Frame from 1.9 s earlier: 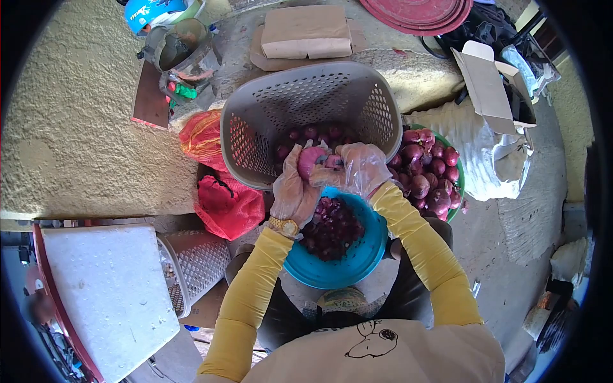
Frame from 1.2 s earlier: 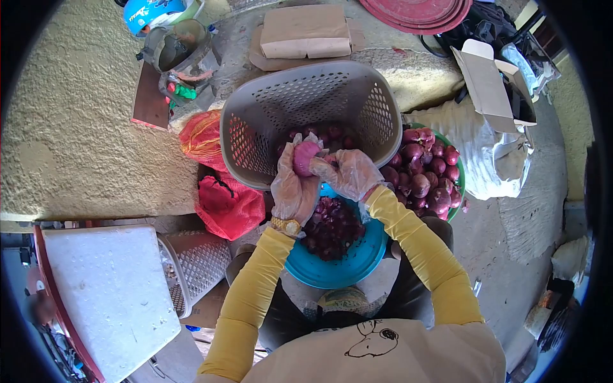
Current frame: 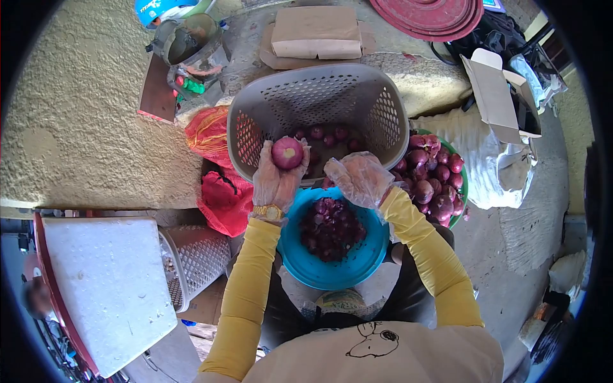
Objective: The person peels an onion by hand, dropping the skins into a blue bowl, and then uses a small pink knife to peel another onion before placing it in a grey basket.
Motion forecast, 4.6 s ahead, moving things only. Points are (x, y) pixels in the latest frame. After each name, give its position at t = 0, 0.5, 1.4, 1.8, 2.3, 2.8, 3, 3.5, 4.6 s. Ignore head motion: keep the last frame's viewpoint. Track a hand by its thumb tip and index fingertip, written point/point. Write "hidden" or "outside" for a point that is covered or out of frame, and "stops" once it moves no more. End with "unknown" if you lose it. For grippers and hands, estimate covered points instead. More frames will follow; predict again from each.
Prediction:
peeled red onion: (287, 153) (293, 155) (313, 150) (303, 145) (308, 146) (305, 144) (302, 140) (309, 143) (318, 175)
small pink knife: (328, 182) (331, 196) (333, 213) (345, 199) (344, 205) (364, 200) (362, 169) (365, 153) (344, 168)
left hand: (264, 141)/(282, 138) (278, 140)/(282, 138) (328, 162)/(310, 129) (320, 162)/(304, 124) (317, 162)/(307, 126) (322, 165)/(303, 121) (312, 154)/(298, 122) (288, 133)/(310, 124) (315, 148)/(327, 164)
right hand: (328, 172)/(333, 176) (328, 219)/(342, 190) (338, 226)/(343, 214) (348, 212)/(344, 212) (350, 218)/(356, 212) (345, 206)/(341, 208) (349, 166)/(340, 171) (356, 138)/(344, 134) (333, 190)/(349, 162)

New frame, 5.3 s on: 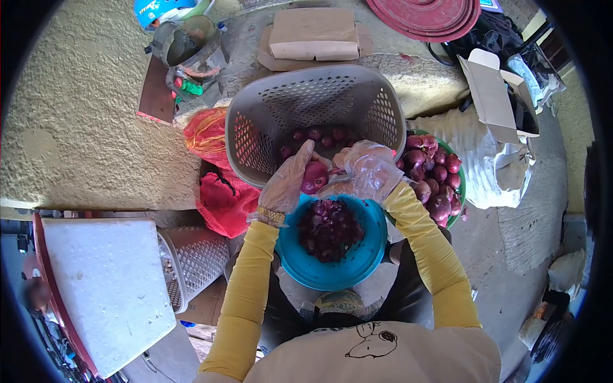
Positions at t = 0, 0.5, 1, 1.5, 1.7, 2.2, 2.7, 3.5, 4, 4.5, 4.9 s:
peeled red onion: (314, 176) (314, 174) (313, 170) (312, 163) (313, 161) (312, 159) (312, 155) (309, 159) (304, 158) (313, 152) (312, 153)
small pink knife: (338, 171) (338, 170) (338, 167) (339, 162) (339, 160) (340, 158) (344, 153) (336, 158) (335, 157) (342, 152) (337, 154)
left hand: (311, 159)/(319, 156) (305, 145)/(321, 167) (304, 143)/(320, 159) (293, 136)/(320, 147) (294, 137)/(321, 144) (288, 138)/(315, 139) (294, 136)/(315, 133) (290, 139)/(313, 138) (290, 139)/(305, 137) (294, 133)/(317, 129) (292, 135)/(318, 134)
right hand: (330, 190)/(347, 166) (331, 187)/(346, 164) (327, 187)/(343, 162) (327, 185)/(340, 155) (325, 186)/(341, 152) (323, 182)/(345, 153) (324, 177)/(347, 152) (318, 183)/(341, 158) (309, 184)/(337, 160) (318, 173)/(346, 154) (317, 178)/(344, 157)

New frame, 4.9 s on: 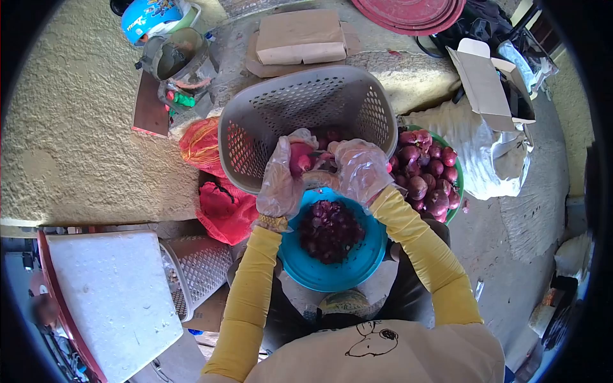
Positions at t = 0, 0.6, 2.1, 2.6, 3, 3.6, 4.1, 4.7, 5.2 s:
left hand: (280, 141)/(306, 138) (282, 143)/(295, 131) (276, 145)/(291, 131) (277, 146)/(294, 133) (275, 144)/(294, 132) (282, 142)/(300, 130) (282, 143)/(302, 131) (288, 144)/(306, 133) (292, 145)/(309, 137)
right hand: (307, 182)/(334, 159) (307, 169)/(334, 154) (302, 173)/(326, 160) (299, 177)/(323, 162) (301, 178)/(318, 177) (304, 174)/(330, 159) (305, 175)/(331, 157) (305, 177)/(330, 160) (308, 173)/(324, 179)

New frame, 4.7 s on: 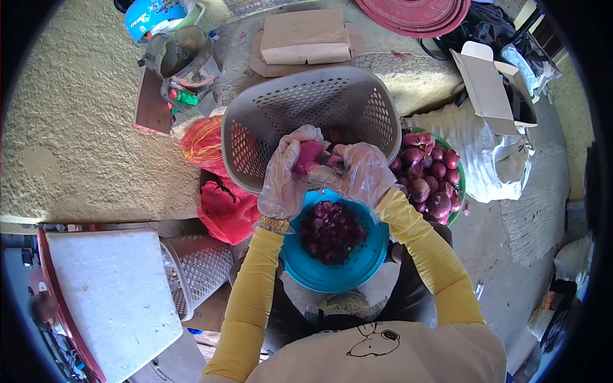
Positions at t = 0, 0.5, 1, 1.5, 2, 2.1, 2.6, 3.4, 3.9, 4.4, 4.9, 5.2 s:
small pink knife: (333, 161) (337, 167) (334, 162) (338, 161) (337, 162) (336, 161) (336, 158) (340, 162) (339, 172) (338, 166) (333, 190) (324, 200)
left hand: (293, 144)/(311, 134) (297, 146)/(314, 137) (296, 145)/(315, 138) (297, 144)/(316, 139) (295, 143)/(314, 139) (296, 143)/(315, 139) (295, 144)/(314, 138) (298, 145)/(316, 139) (293, 144)/(312, 139) (302, 146)/(321, 145) (298, 147)/(313, 150) (281, 139)/(305, 146)
right hand: (310, 177)/(335, 162) (313, 174)/(328, 180) (318, 179)/(337, 158) (315, 172)/(335, 165) (318, 185)/(339, 161) (319, 183)/(339, 159) (317, 180)/(341, 155) (317, 172)/(336, 170) (320, 196)/(343, 174) (317, 181)/(341, 166) (318, 209)/(336, 188) (315, 223)/(335, 200)

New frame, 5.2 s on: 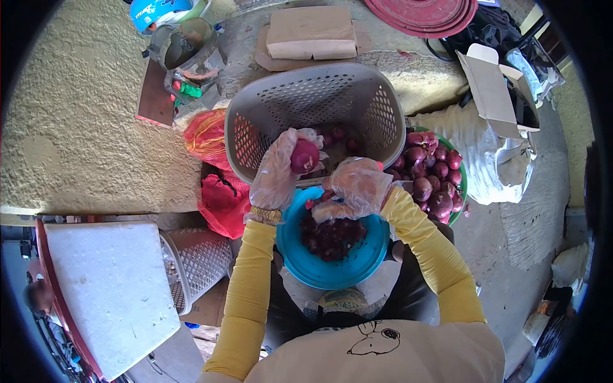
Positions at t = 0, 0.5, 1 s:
peeled red onion: (305, 156) (303, 160) (279, 153)
left hand: (287, 132)/(311, 140) (290, 137)/(309, 138) (264, 135)/(281, 130)

